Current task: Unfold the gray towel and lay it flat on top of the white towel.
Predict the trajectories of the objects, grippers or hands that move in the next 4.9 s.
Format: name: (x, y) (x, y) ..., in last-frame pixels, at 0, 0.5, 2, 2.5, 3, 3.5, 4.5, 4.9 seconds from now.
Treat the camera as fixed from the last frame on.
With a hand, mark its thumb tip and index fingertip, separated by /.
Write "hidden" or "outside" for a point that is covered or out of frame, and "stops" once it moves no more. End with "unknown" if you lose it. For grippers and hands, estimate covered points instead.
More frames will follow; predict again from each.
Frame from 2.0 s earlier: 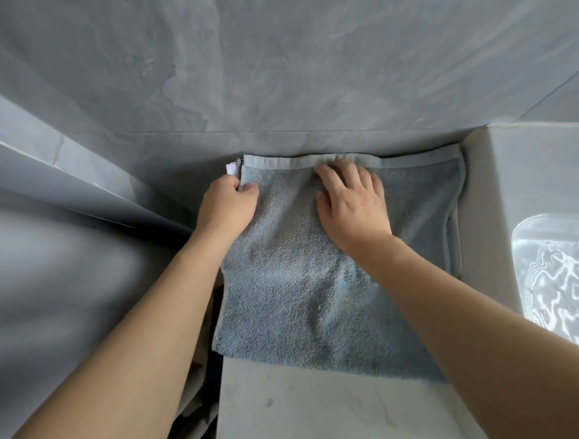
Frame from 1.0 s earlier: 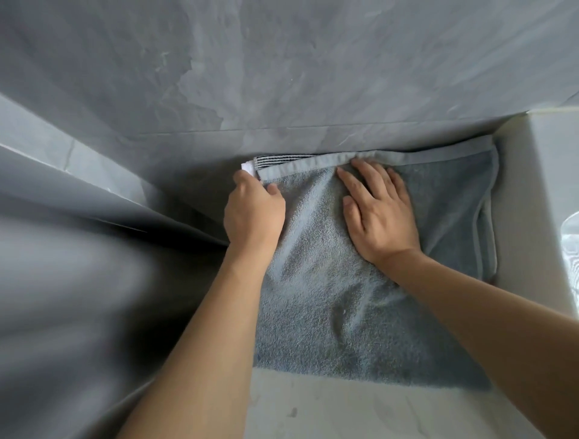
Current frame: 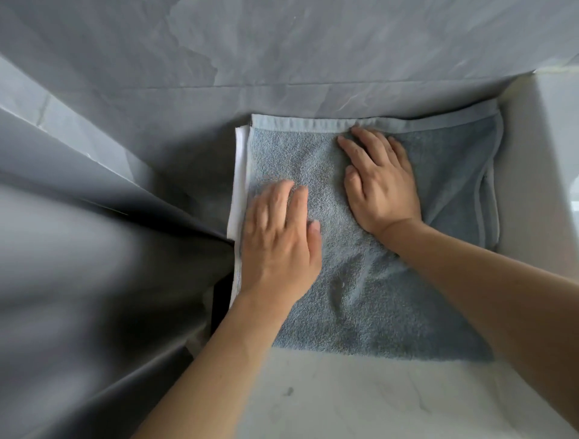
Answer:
gray towel: (366, 235) (362, 234) (365, 237) (362, 238) (361, 237) (363, 235) (362, 243) (371, 216)
left hand: (307, 221)/(297, 192) (309, 231)/(290, 191) (367, 224)/(363, 187) (367, 225)/(365, 185) (366, 230)/(364, 190) (325, 316)/(315, 268) (263, 330)/(290, 300) (237, 213)/(238, 208)
right hand: (352, 166)/(345, 137) (404, 203)/(406, 178) (479, 235)/(474, 216) (406, 188)/(417, 147) (403, 190)/(417, 145) (359, 306)/(364, 251) (413, 353)/(389, 291) (480, 219)/(470, 197)

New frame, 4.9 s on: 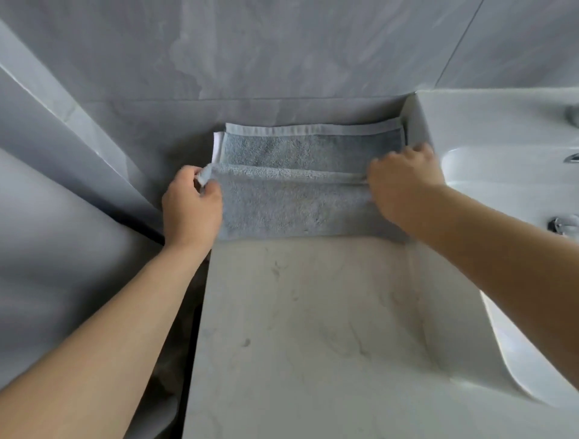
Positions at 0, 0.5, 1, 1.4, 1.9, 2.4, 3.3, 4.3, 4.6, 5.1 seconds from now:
gray towel: (309, 186) (311, 168) (313, 169) (318, 172) (311, 170) (311, 174) (308, 165) stops
left hand: (207, 180)/(209, 178) (218, 126)/(214, 132) (229, 132)/(221, 132) (322, 162)/(315, 139) (304, 156)/(296, 132) (282, 160)/(262, 131) (271, 173)/(245, 145) (303, 303)/(286, 265) (302, 299)/(287, 258) (304, 307)/(287, 271)
right hand: (387, 185)/(382, 173) (390, 124)/(386, 123) (370, 179)/(365, 162) (386, 163)/(384, 128) (338, 160)/(354, 140) (345, 160)/(368, 134) (343, 188)/(355, 155) (363, 317)/(368, 276) (365, 315)/(367, 275) (377, 353)/(378, 313)

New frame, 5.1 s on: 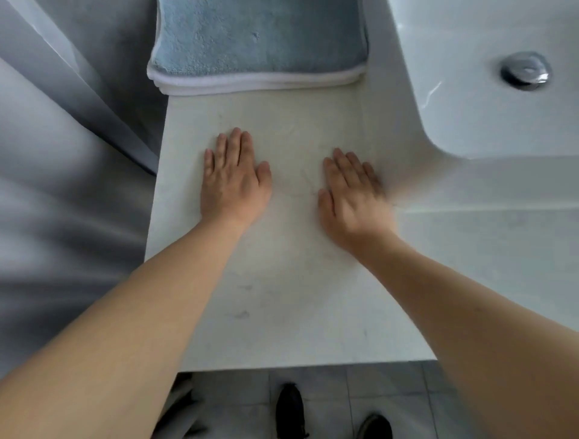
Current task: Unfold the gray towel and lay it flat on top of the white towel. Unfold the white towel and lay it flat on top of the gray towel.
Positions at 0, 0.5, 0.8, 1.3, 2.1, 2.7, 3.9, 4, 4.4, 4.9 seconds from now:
white hand towel: hidden outside outside outside outside outside outside outside outside (429, 283)
left hand: (259, 163)/(242, 134) (495, 284)/(467, 229) outside outside outside outside outside outside outside (431, 302)/(417, 281)
right hand: (326, 190)/(331, 165) (560, 268)/(567, 229) outside outside outside outside outside outside outside (507, 285)/(481, 245)

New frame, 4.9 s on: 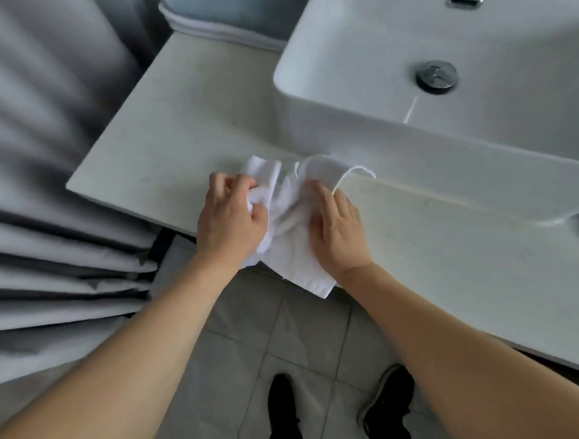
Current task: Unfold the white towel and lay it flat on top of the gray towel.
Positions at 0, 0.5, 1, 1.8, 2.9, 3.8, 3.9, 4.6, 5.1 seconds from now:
white hand towel: (291, 217) (182, 153) (183, 101) (177, 106) (159, 48) (235, 44) (239, 46) (231, 28) (219, 9)
left hand: (254, 203)/(252, 187) (159, 143)/(151, 139) (158, 115)/(154, 119) (204, 65)/(198, 83) outside outside outside outside (189, 51)/(188, 64)
right hand: (321, 219)/(315, 184) (208, 139)/(205, 115) (231, 99)/(247, 101) (234, 74)/(241, 91) (261, 34)/(256, 31) outside outside outside outside

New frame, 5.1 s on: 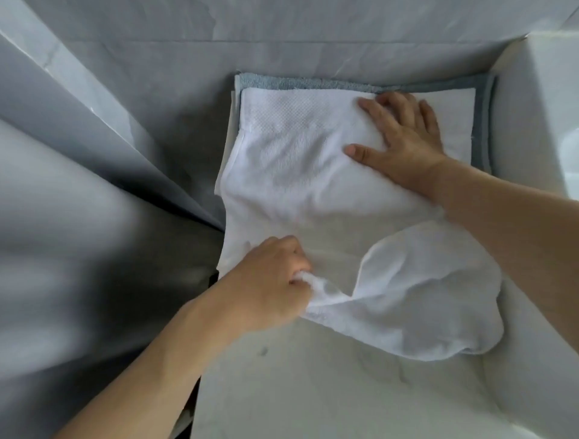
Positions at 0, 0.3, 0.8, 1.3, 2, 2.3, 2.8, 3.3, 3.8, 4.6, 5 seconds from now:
white hand towel: (353, 217) (349, 221) (351, 223) (353, 287) (353, 301) (348, 335) outside (343, 409) (347, 363) (357, 317) (358, 303)
left hand: (299, 276)/(294, 287) (297, 322)/(291, 314) (290, 300)/(290, 290) (258, 413)/(247, 416) (265, 412)/(263, 381) (252, 425)/(266, 387) outside outside outside/(303, 379) (318, 334)/(293, 280) (318, 335)/(293, 279)
right hand: (348, 146)/(360, 100) (348, 145)/(364, 104) (400, 304)/(387, 264) (406, 430)/(419, 408) (411, 423)/(427, 413) outside outside outside (390, 412)/(407, 351) (399, 371)/(406, 314) (389, 283)/(401, 237)

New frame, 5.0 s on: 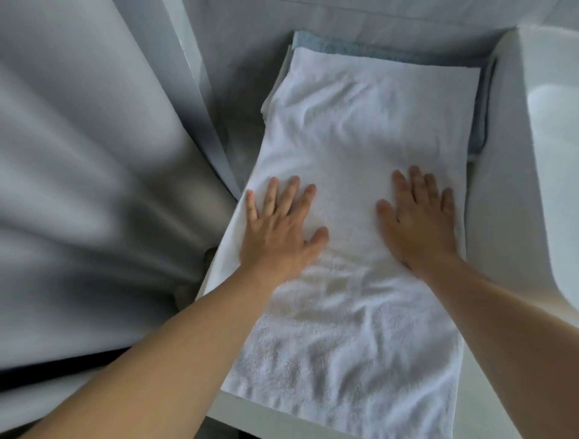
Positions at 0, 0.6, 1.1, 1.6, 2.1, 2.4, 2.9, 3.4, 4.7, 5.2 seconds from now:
white hand towel: (357, 217) (350, 208) (347, 210) (348, 206) (347, 210) (344, 211) (345, 212) (353, 207) (367, 172) (364, 175)
left hand: (321, 225)/(310, 181) (321, 173)/(310, 139) (305, 188)/(292, 150) (313, 273)/(304, 226) (276, 285)/(268, 235) (265, 292)/(261, 250) (286, 263)/(277, 215) (357, 84)/(349, 58) (341, 85)/(348, 69) (343, 87)/(348, 77)
right hand: (386, 201)/(401, 172) (383, 198)/(400, 169) (384, 197)/(401, 169) (374, 283)/(398, 245) (368, 336)/(390, 288) (381, 344)/(397, 303) (356, 300)/(371, 263) (412, 77)/(422, 61) (416, 94)/(424, 68) (418, 95)/(421, 89)

